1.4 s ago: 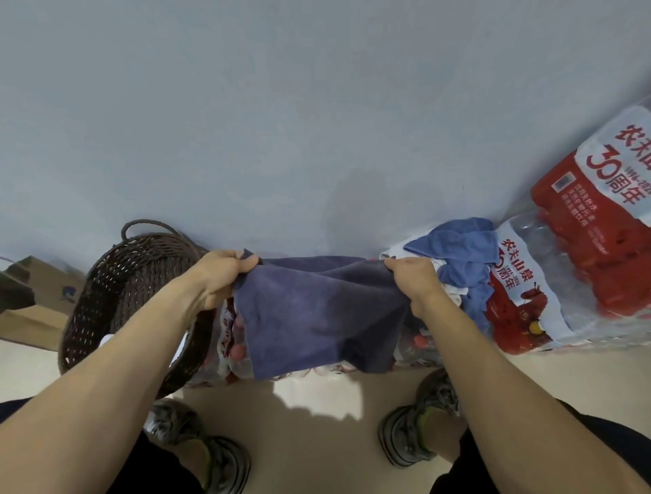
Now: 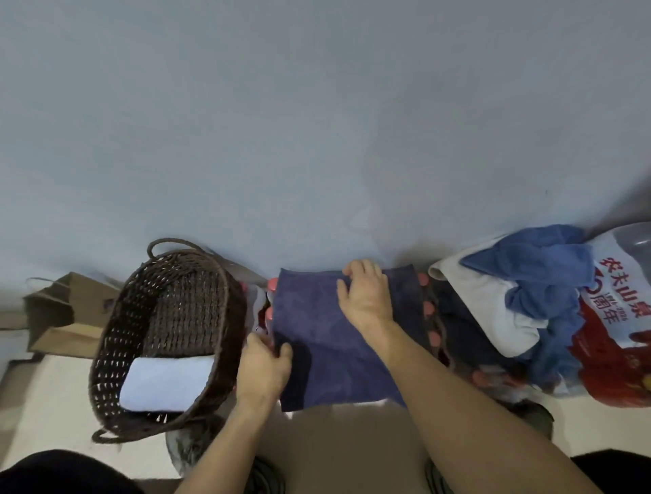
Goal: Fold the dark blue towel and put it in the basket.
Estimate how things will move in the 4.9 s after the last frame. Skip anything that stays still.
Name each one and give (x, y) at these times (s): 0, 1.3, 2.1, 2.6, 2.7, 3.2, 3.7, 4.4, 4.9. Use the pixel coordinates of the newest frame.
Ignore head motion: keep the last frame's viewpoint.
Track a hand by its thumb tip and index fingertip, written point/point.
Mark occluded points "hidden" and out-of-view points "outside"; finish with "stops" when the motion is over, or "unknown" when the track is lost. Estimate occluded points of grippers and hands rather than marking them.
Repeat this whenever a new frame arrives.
dark blue towel: (344, 341) (329, 352) (337, 344) (351, 353) (354, 345) (364, 349) (365, 348) (361, 351) (359, 349)
left hand: (287, 343)/(271, 343) (271, 438)/(260, 421) (277, 398)/(270, 390) (387, 310)/(389, 288) (386, 294)/(388, 274) (402, 280)/(396, 274) (391, 266)/(396, 266) (368, 303)/(358, 285) (369, 280)/(367, 281)
right hand: (341, 282)/(347, 276) (285, 283)/(277, 278) (415, 351)/(428, 353) (403, 407)/(420, 400) (410, 409)/(423, 403) (422, 409)/(426, 405) (431, 407)/(437, 430) (423, 407)/(433, 421) (442, 418)/(444, 420)

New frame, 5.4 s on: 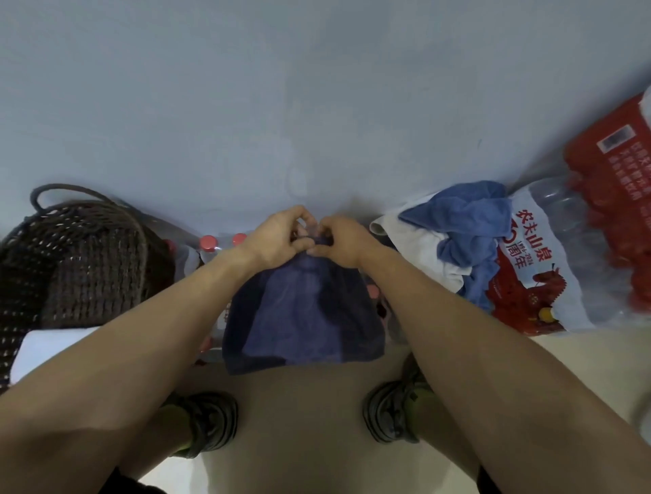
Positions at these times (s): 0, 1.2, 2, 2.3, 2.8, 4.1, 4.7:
dark blue towel: (303, 311) (295, 298) (294, 305) (293, 306) (297, 313) (289, 285) (291, 276)
left hand: (309, 244)/(311, 229) (273, 302)/(262, 268) (235, 365)/(222, 372) (230, 358)/(210, 363) (240, 360)/(231, 372) (211, 317)/(212, 303) (211, 254)/(210, 267)
right hand: (309, 251)/(318, 241) (316, 298)/(334, 264) (349, 354)/(353, 353) (364, 354)/(367, 355) (373, 355)/(369, 349) (363, 295)/(360, 278) (359, 249)/(365, 259)

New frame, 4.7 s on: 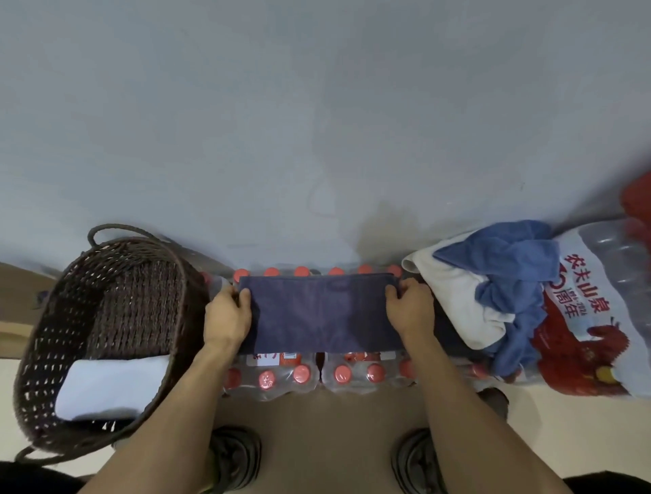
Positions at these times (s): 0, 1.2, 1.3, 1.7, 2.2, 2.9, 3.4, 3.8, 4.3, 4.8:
dark blue towel: (320, 313) (327, 349) (327, 351) (322, 346) (327, 343) (322, 345) (275, 351) (282, 345) (284, 331) (280, 334)
left hand: (244, 289)/(243, 301) (237, 357)/(226, 360) (243, 366)/(228, 362) (298, 351)/(287, 316) (300, 345)/(287, 309) (366, 381)/(358, 336) (340, 316)/(342, 325) (274, 331)/(269, 326) (256, 342)/(233, 336) (267, 373)/(254, 368)
right hand: (391, 287)/(397, 298) (411, 374)/(416, 391) (414, 368)/(421, 367) (346, 350)/(352, 314) (375, 329)/(390, 301) (392, 342)/(399, 344) (322, 338)/(334, 336) (294, 353)/(298, 344) (270, 371)/(274, 336) (271, 378)/(278, 330)

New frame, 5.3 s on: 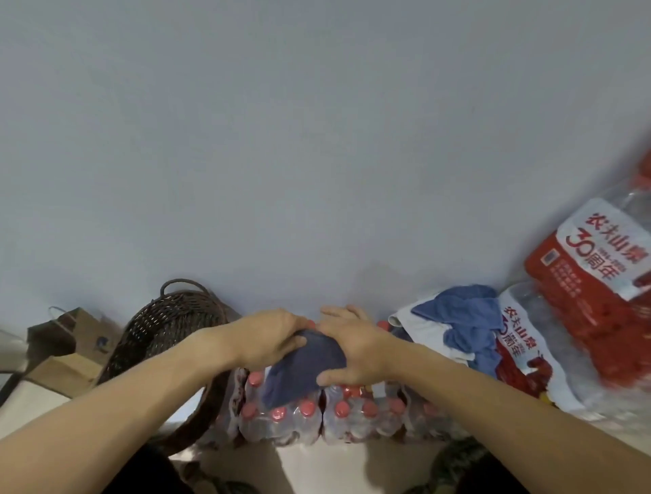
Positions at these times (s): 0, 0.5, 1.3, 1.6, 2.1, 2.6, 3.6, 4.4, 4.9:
dark blue towel: (303, 367) (352, 377) (352, 371) (354, 374) (358, 386) (357, 387) (355, 400) (353, 378) (245, 339)
left hand: (307, 336)/(312, 336) (338, 341)/(342, 354) (347, 386)/(338, 359) (345, 409)/(351, 377) (346, 382)/(342, 388) (338, 382)/(331, 376) (342, 385)/(328, 388) (355, 338)/(368, 331) (215, 315)/(229, 306)
right hand: (317, 375)/(318, 338) (359, 336)/(358, 342) (358, 396)/(362, 382) (368, 407)/(367, 376) (376, 404)/(378, 404) (385, 380)/(388, 374) (385, 381)/(395, 392) (327, 367)/(333, 310) (230, 337)/(251, 336)

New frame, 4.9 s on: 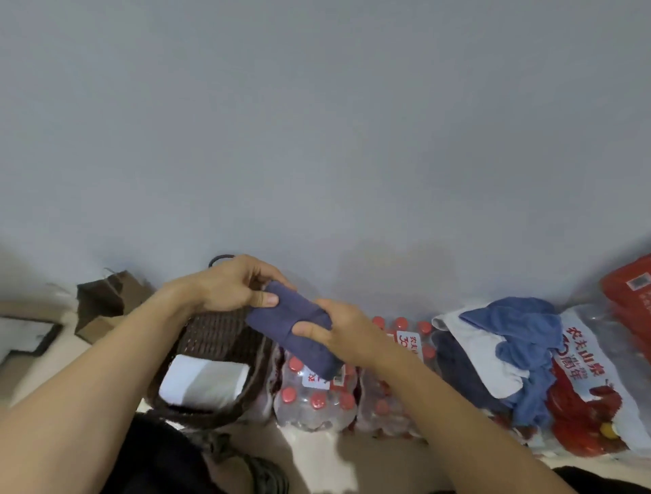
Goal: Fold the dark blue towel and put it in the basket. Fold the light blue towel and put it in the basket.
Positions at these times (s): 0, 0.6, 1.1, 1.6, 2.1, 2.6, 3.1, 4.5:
dark blue towel: (293, 326) (212, 337) (208, 340) (210, 339) (242, 339) stops
light blue towel: (521, 328) (521, 328) (521, 328) (521, 328) (521, 328) (489, 322) (487, 316) (389, 294)
left hand: (278, 301)/(291, 293) (194, 326)/(203, 320) (192, 328)/(195, 310) (196, 326)/(202, 321) (382, 313)/(377, 319) (509, 342)/(505, 316) (550, 311)/(541, 310) (357, 235)/(361, 245)
right hand: (293, 326)/(312, 327) (232, 331)/(232, 318) (224, 337)/(227, 316) (224, 325)/(228, 314) (499, 312)/(505, 315) (514, 354)/(521, 337) (555, 311)/(564, 294) (433, 299)/(449, 300)

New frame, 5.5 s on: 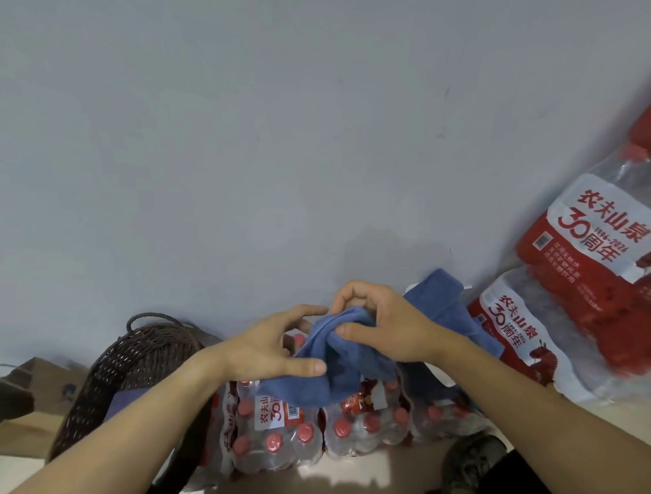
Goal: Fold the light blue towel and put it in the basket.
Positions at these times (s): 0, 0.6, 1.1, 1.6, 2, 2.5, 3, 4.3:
light blue towel: (341, 356) (322, 336) (326, 345) (303, 350) (306, 350) (302, 342) (291, 357) (296, 400)
left hand: (327, 363)/(333, 320) (287, 290)/(292, 306) (253, 312)/(252, 316) (258, 335)/(253, 326) (318, 335)/(307, 314) (305, 314)/(308, 317) (269, 358)/(259, 360) (269, 339)/(268, 345)
right hand: (338, 325)/(336, 314) (342, 346)/(365, 342) (406, 330)/(402, 296) (347, 300)/(359, 323) (327, 325)/(313, 299) (327, 303)/(320, 268) (324, 324)/(327, 323) (296, 424)/(303, 416)

